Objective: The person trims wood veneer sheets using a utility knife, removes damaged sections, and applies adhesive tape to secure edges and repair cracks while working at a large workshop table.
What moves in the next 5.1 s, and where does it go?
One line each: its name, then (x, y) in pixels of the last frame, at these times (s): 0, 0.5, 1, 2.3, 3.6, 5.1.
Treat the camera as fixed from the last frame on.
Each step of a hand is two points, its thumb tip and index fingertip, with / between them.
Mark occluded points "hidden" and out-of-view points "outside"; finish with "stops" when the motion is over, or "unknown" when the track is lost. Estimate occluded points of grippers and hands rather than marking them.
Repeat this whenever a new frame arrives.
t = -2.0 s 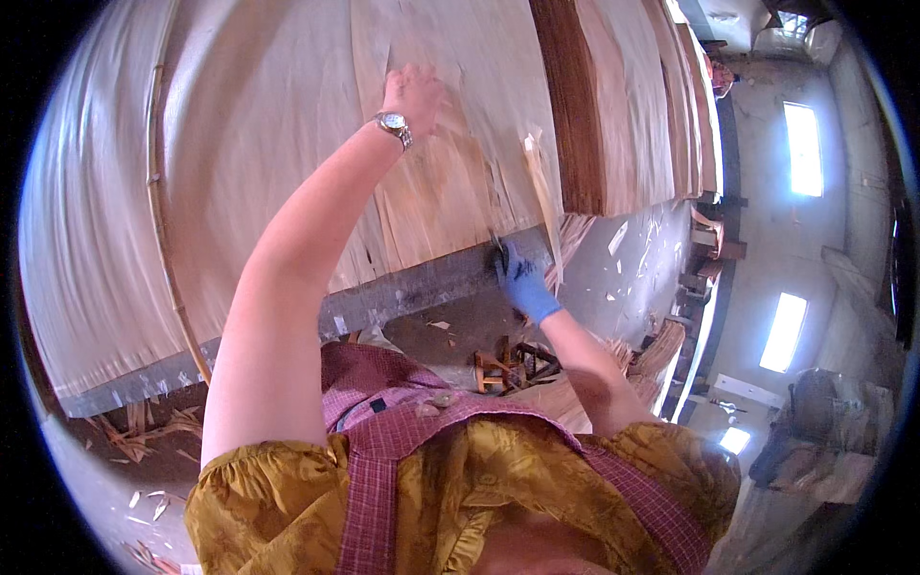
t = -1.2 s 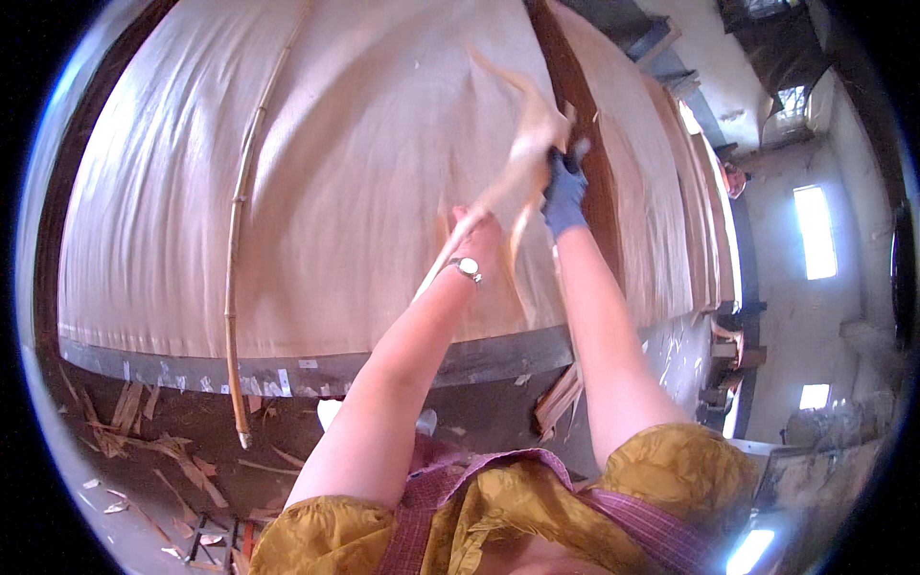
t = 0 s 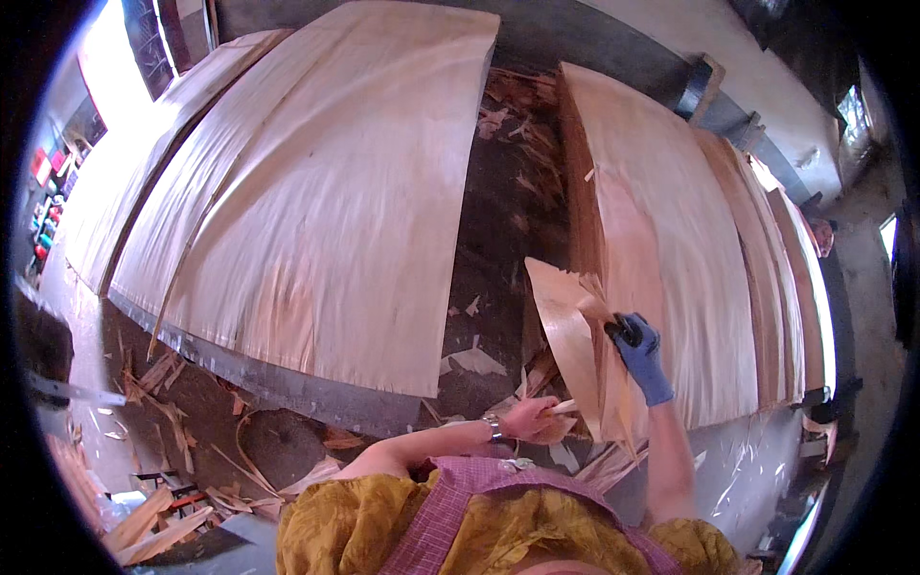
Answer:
utility knife: (622, 325) (589, 224) (509, 154) (135, 318) (222, 338) (380, 53)
wide forked veneer offcut: (578, 328) (543, 214) (527, 214) hidden hidden hidden
long white perforated tape: hidden hidden hidden (79, 372) (74, 390) hidden
left hand: (551, 422)/(554, 409) (531, 215)/(529, 229) (109, 336)/(94, 405) (109, 387)/(116, 361) (124, 360)/(136, 343) unknown
right hand: (612, 328)/(617, 321) (593, 230)/(590, 220) (510, 159)/(507, 149) (141, 327)/(122, 326) (224, 350)/(220, 349) (347, 58)/(329, 59)

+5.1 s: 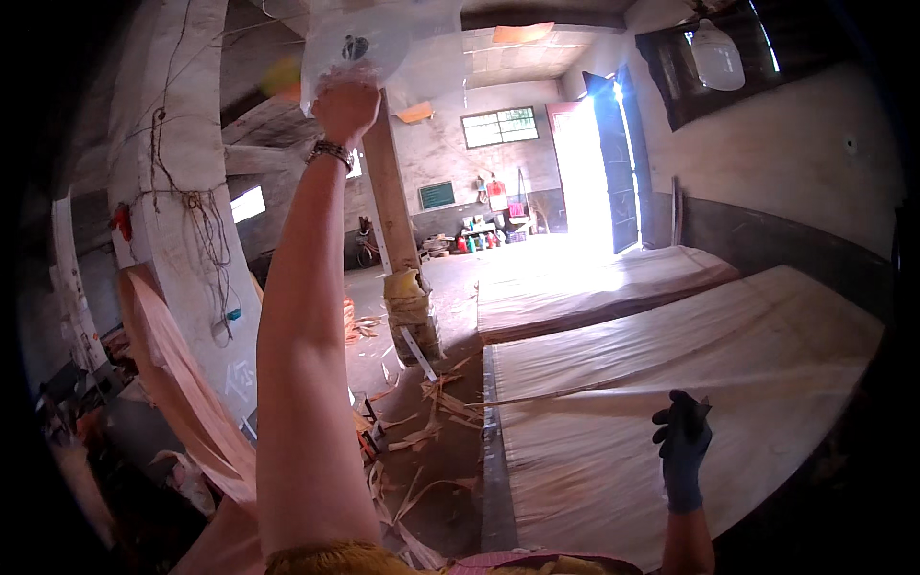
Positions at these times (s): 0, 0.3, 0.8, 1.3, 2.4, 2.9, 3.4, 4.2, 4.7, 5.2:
utility knife: (700, 411) (677, 416) (688, 426) (680, 458) (656, 486) (649, 490) (665, 482) (582, 472) (605, 479) (606, 490)
short white tape strip: hidden (644, 471) (630, 492) (653, 490) (643, 515) (630, 497) (656, 487) (567, 476) (587, 488) (597, 507)
left hand: (365, 91)/(357, 85) (355, 64)/(348, 47) (423, 155)/(396, 124) (654, 453)/(647, 462) (631, 480)/(622, 488) (612, 461)/(606, 455) (621, 481)/(627, 465) (552, 487)/(562, 467) (553, 483)/(561, 470) (573, 511)/(580, 499)
right hand: (678, 405)/(673, 395) (659, 415)/(654, 407) (658, 427)/(655, 433) (647, 469)/(648, 469) (642, 489)/(638, 492) (635, 493)/(631, 499) (660, 488)/(667, 489) (567, 476)/(567, 483) (592, 489)/(592, 496) (598, 499)/(602, 503)

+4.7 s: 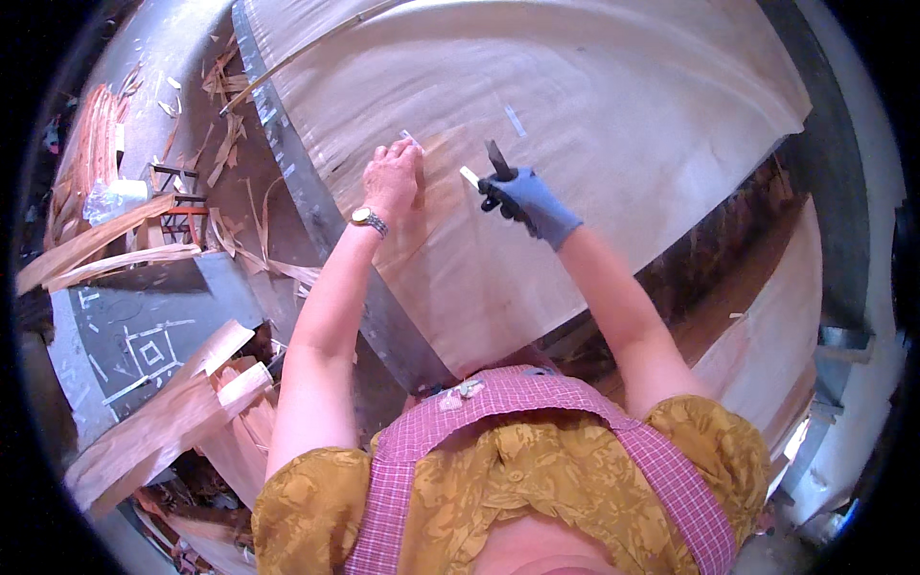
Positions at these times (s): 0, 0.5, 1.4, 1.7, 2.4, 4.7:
utility knife: (499, 161) (504, 178) (407, 209) (398, 199) (445, 252) (559, 345)
short white tape strip: (471, 178) (497, 209) (369, 211) (379, 208) (432, 258) hidden
left hand: (412, 173)/(418, 147) (460, 218)/(465, 196) (342, 189)/(337, 183) (356, 213)/(358, 192) (417, 286)/(415, 253) unknown
right hand: (481, 182)/(484, 191) (494, 197)/(501, 199) (391, 226)/(393, 233) (398, 218)/(410, 216) (444, 260)/(456, 252) (560, 347)/(562, 343)

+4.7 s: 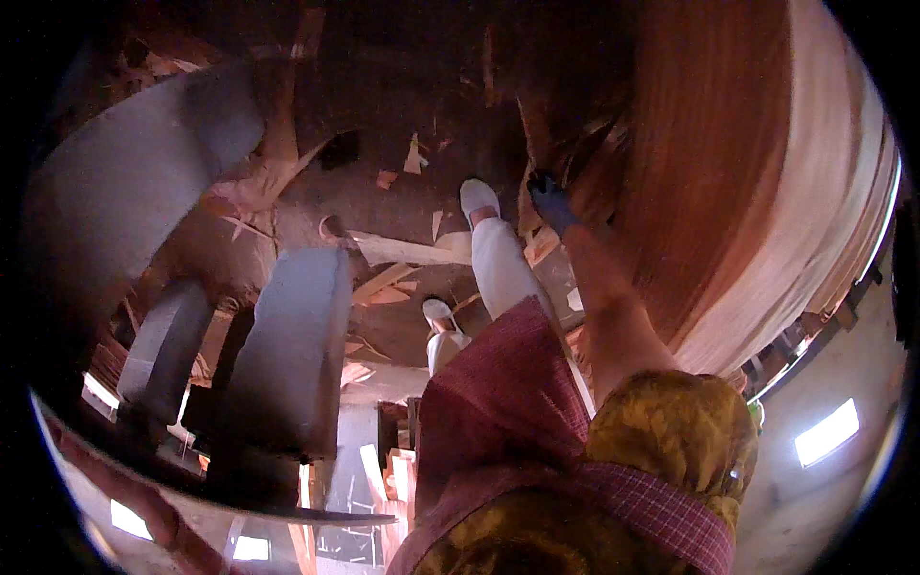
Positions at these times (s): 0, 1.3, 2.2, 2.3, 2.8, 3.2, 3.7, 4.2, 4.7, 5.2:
utility knife: (539, 181) (95, 404) (109, 398) (94, 387) (93, 407) (59, 363) (58, 395) (73, 405) (77, 457) (73, 453)
short white tape strip: hidden (266, 524) (170, 439) (165, 436) (151, 443) (149, 445) (155, 447) (164, 436) (155, 437) (100, 473)
pointed veneer piece: (533, 141) (87, 393) (107, 382) (111, 383) (101, 386) (91, 380) (83, 390) (73, 386) (95, 407) (95, 407)
right hand: (543, 184)/(540, 173) (72, 392)/(73, 387) (98, 388)/(99, 387) (81, 380)/(82, 376) (83, 403)/(83, 397) (55, 364)/(56, 356) unknown

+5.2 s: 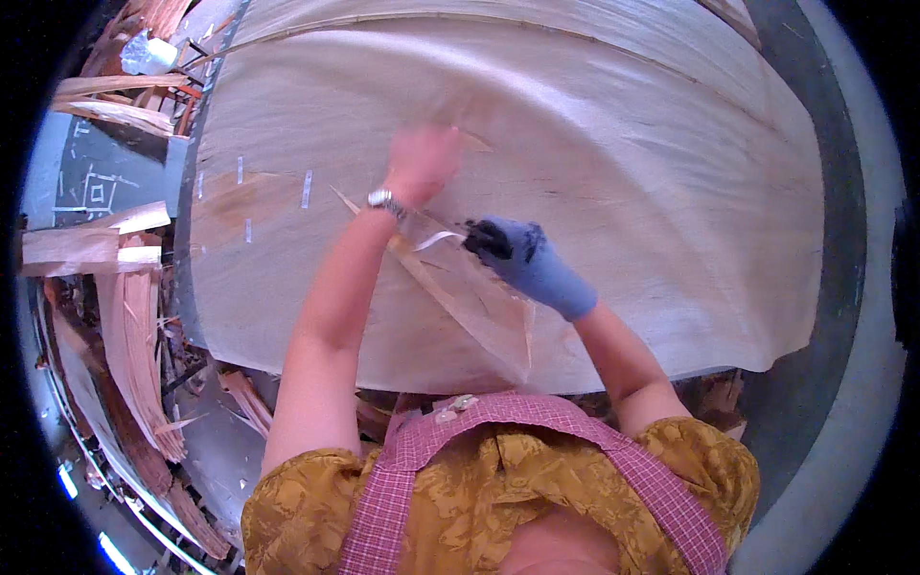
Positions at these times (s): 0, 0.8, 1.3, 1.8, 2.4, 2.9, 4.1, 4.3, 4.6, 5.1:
utility knife: (480, 233) (505, 99) (518, 143) (536, 141) (488, 106) (451, 105) (334, 383) (271, 408) (205, 384) (158, 301)
short white tape strip: (438, 239) (490, 126) (497, 155) (525, 155) (468, 125) (432, 130) hidden hidden hidden hidden
pointed veneer piece: (467, 305) (467, 305) (467, 305) (467, 305) (467, 305) (467, 305) (324, 369) (278, 387) (218, 429) (167, 392)
left hand: (464, 175)/(450, 153) (489, 180)/(471, 139) (486, 179)/(484, 137) (492, 191)/(493, 147) (456, 172)/(437, 129) (419, 138)/(421, 115) (359, 420)/(328, 372) (301, 428)/(290, 413) (211, 441)/(211, 440) (154, 389)/(153, 391)
right hand: (475, 244)/(481, 236) (492, 121)/(497, 131) (503, 161)/(506, 173) (525, 155)/(537, 152) (468, 124)/(471, 130) (429, 120)/(431, 123) (342, 399)/(336, 397) (286, 424)/(279, 418) (216, 401)/(214, 395) (158, 315)/(162, 313)

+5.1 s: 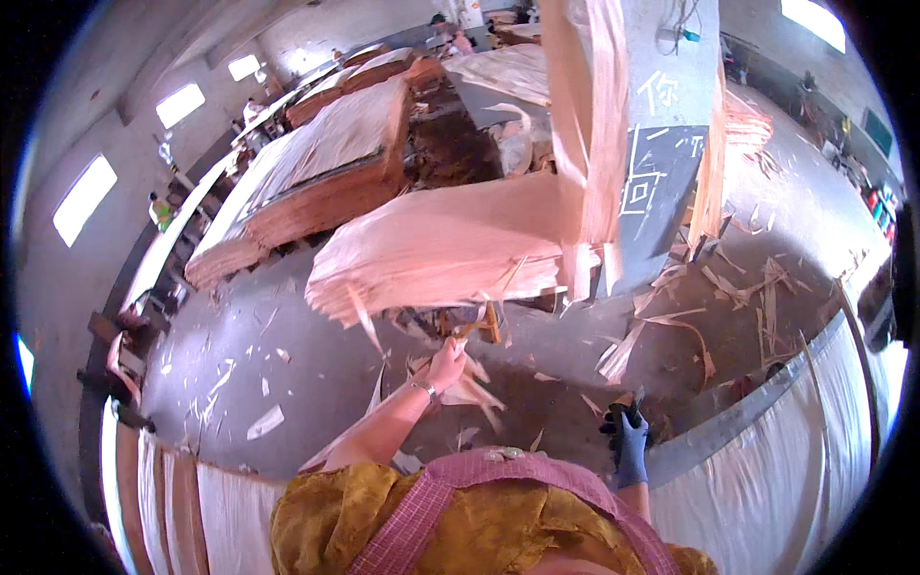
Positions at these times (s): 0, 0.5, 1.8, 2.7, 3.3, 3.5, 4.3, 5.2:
utility knife: (634, 410) (684, 416) (764, 424) (734, 480) hidden hidden hidden hidden
pointed veneer piece: (467, 377) (559, 309) hidden hidden hidden hidden hidden hidden
left hand: (464, 350)/(458, 345) (592, 287)/(590, 282) (838, 360)/(847, 344) (861, 388)/(851, 431) unknown
right hand: (617, 410)/(614, 409) (675, 412)/(673, 409) (768, 419)/(765, 419) (748, 478)/(745, 485) unknown

